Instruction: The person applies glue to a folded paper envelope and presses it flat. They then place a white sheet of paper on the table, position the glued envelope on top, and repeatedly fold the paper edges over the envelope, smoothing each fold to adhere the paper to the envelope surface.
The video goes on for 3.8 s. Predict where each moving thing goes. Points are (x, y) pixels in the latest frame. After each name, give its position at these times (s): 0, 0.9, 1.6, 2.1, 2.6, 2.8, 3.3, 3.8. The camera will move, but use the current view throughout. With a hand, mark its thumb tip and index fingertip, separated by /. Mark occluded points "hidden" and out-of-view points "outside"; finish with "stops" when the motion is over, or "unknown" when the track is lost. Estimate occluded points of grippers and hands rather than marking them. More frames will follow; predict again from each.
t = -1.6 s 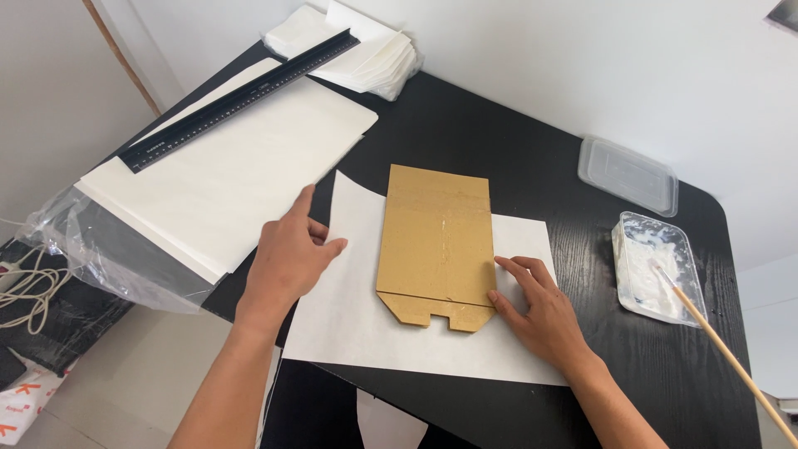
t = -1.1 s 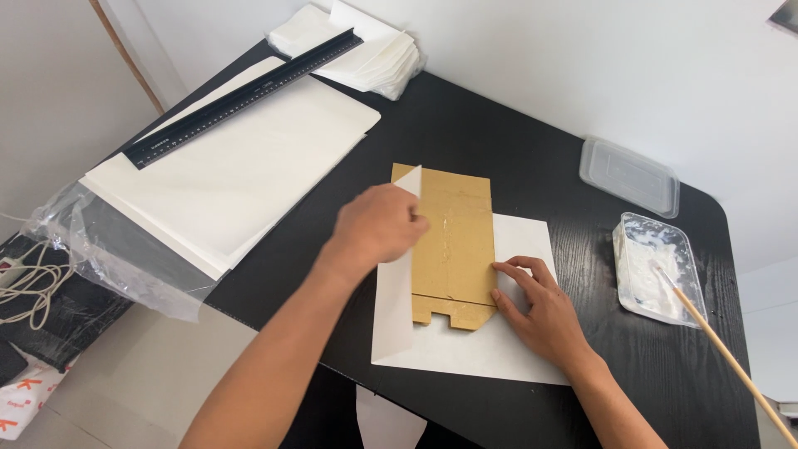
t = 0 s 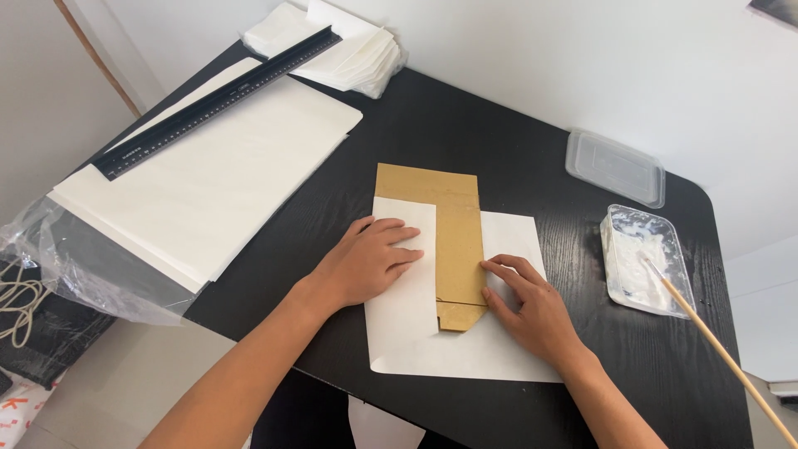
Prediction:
white paper sheet: (439, 297) (434, 288) (420, 287) (418, 284) stops
left hand: (409, 261)/(420, 254) (397, 239)/(409, 226) (385, 257)/(390, 241) (365, 263)/(362, 239) stops

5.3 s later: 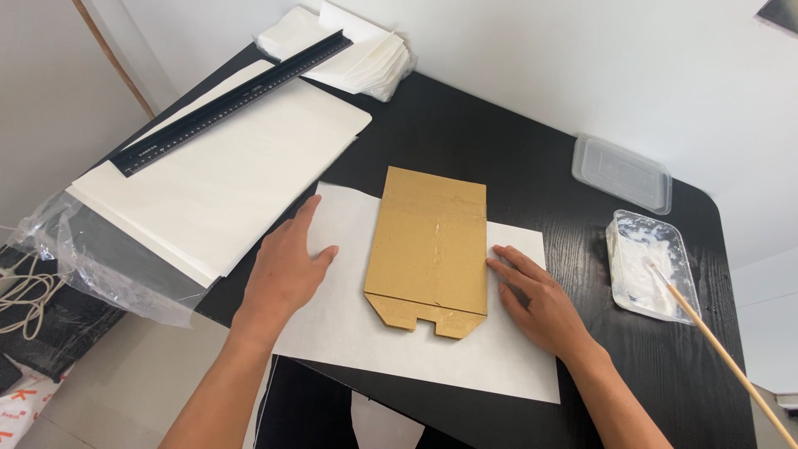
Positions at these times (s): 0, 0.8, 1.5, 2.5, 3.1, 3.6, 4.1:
white paper sheet: (421, 293) (423, 294) (431, 294) (447, 301) stops
left hand: (330, 249)/(312, 204) (324, 253)/(315, 218) (362, 237)/(353, 239) (443, 270)/(440, 275) (445, 259)/(444, 255) (437, 280)/(446, 259) (435, 297)/(444, 270)

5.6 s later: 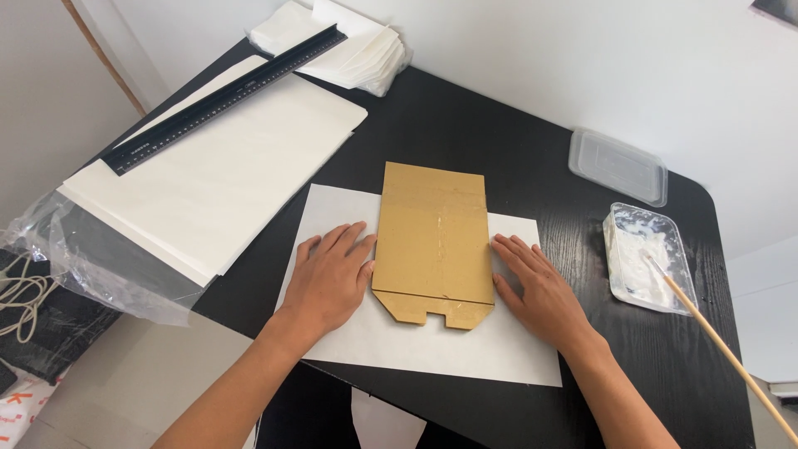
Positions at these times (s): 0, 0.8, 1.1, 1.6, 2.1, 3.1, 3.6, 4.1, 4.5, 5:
left hand: (370, 260)/(373, 240) (369, 260)/(373, 241) (370, 262)/(372, 242) (371, 260)/(371, 241) (371, 259)/(371, 241) (370, 259)/(371, 240) (369, 259)/(370, 240) (369, 261)/(370, 240) (354, 248)/(347, 230) (343, 248)/(309, 223)

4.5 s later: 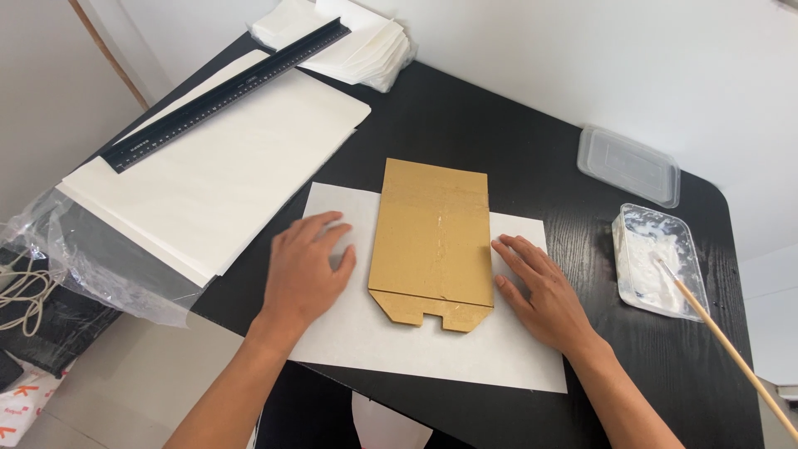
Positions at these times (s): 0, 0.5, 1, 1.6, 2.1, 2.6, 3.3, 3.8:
white paper sheet: (426, 287) (426, 287) (425, 283) (431, 286) (449, 288) stops
left hand: (355, 249)/(348, 230) (344, 248)/(310, 222) (338, 249)/(311, 203) (347, 232)/(340, 233) (440, 246)/(432, 250) (429, 251)/(434, 252) (429, 271)/(444, 250) (430, 271)/(444, 247)
right hand: (496, 276)/(490, 241) (491, 278)/(489, 241) (430, 273)/(429, 262) (436, 276)/(428, 257) (443, 291)/(434, 271) (467, 279)/(458, 264) (472, 276)/(456, 252) (496, 257)/(482, 229)

